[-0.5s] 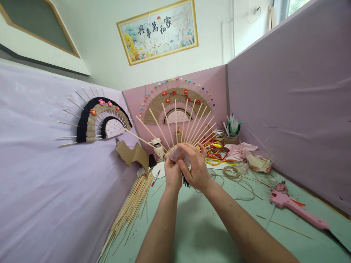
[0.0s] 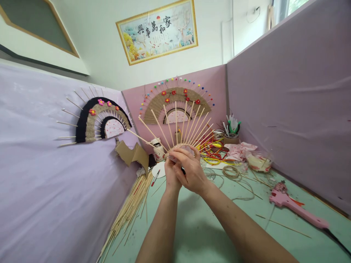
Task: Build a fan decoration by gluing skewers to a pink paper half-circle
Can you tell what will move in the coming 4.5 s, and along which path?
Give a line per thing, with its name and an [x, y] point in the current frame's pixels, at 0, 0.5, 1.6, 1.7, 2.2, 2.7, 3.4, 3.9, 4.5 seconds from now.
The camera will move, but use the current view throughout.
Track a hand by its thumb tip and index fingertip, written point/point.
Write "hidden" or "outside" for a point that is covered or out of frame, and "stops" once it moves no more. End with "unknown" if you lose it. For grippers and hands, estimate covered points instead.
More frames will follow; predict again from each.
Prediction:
pink half-circle fan with bare skewers: [180, 150] [173, 151] [173, 152] [173, 152] [174, 152] [174, 152] [176, 153] [170, 153] [174, 153]
right hand: [176, 165]/[170, 154] [177, 164]/[170, 160] [180, 156]/[179, 144] [181, 155]/[180, 144] [183, 154]/[181, 143] [180, 155]/[179, 146] [182, 155]/[181, 147] [184, 153]/[184, 150] [185, 153]/[185, 146]

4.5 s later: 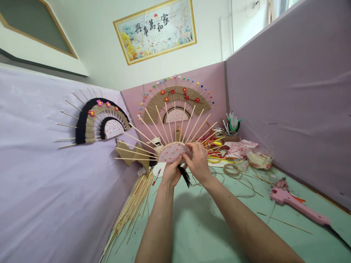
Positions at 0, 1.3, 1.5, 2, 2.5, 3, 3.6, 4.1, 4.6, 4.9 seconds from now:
pink half-circle fan with bare skewers: [173, 152] [173, 159] [174, 159] [174, 158] [173, 157] [175, 159] [175, 162] [178, 164] [187, 168] [193, 173]
pink hot glue gun: [292, 201] [292, 201] [292, 201] [292, 201] [292, 201] [292, 201] [287, 195] [275, 183] [251, 184] [241, 189]
left hand: [182, 154]/[179, 149] [182, 157]/[182, 153] [182, 158]/[183, 153] [183, 158]/[184, 153] [177, 157]/[178, 154] [177, 158]/[176, 156] [177, 160]/[176, 160] [180, 163]/[179, 162] [191, 168]/[189, 166] [201, 174]/[199, 170]
right hand: [184, 152]/[185, 145] [181, 159]/[174, 153] [180, 160]/[175, 152] [179, 161]/[173, 154] [186, 160]/[181, 155] [311, 187]/[332, 193] [289, 203]/[297, 203] [276, 186]/[272, 185] [252, 186]/[239, 189] [243, 198]/[230, 194]

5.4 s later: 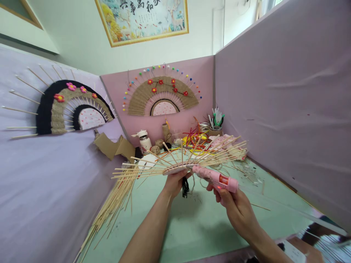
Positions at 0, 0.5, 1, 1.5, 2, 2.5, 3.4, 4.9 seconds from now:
pink hot glue gun: [217, 180] [217, 179] [217, 180] [219, 179] [221, 178] [223, 177] [225, 175] [225, 174]
right hand: [218, 187]/[208, 187] [219, 187]/[210, 191] [219, 187]/[212, 193] [220, 187]/[213, 193] [222, 186]/[216, 193] [224, 184]/[218, 192] [228, 181]/[221, 190] [228, 179]/[223, 190]

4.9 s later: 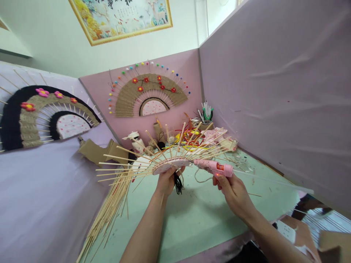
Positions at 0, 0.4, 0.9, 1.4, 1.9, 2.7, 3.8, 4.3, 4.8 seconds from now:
pink half-circle fan with bare skewers: [171, 165] [171, 165] [166, 162] [155, 160] [161, 161] [166, 160] [164, 160] stops
pink hot glue gun: [215, 169] [215, 168] [240, 161] [239, 176] [245, 180] stops
left hand: [175, 166]/[174, 163] [175, 166]/[173, 162] [169, 162]/[166, 160] [158, 159]/[156, 157] [167, 160]/[164, 155] [168, 160]/[166, 158] [164, 159]/[164, 159] stops
right hand: [218, 173]/[215, 184] [217, 173]/[215, 184] [237, 164]/[241, 171] [237, 176]/[238, 170] [173, 158]/[176, 161] [182, 147]/[183, 150] [181, 152]/[182, 156] [179, 154]/[180, 158] [187, 151]/[186, 146]

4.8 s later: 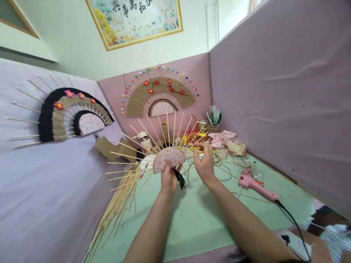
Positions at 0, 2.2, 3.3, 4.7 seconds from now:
left hand: [169, 158]/[170, 158] [183, 162]/[181, 159] [178, 161]/[177, 156] [175, 159]/[174, 156]
right hand: [195, 151]/[194, 147] [178, 169]/[175, 157] [179, 165]/[178, 153] [184, 161]/[186, 148]

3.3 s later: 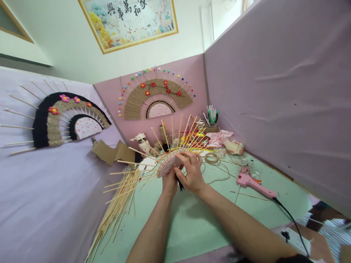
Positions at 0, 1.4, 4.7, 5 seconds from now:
right hand: [177, 166]/[176, 155] [182, 162]/[183, 149] [180, 168]/[181, 153] [188, 158]/[188, 148]

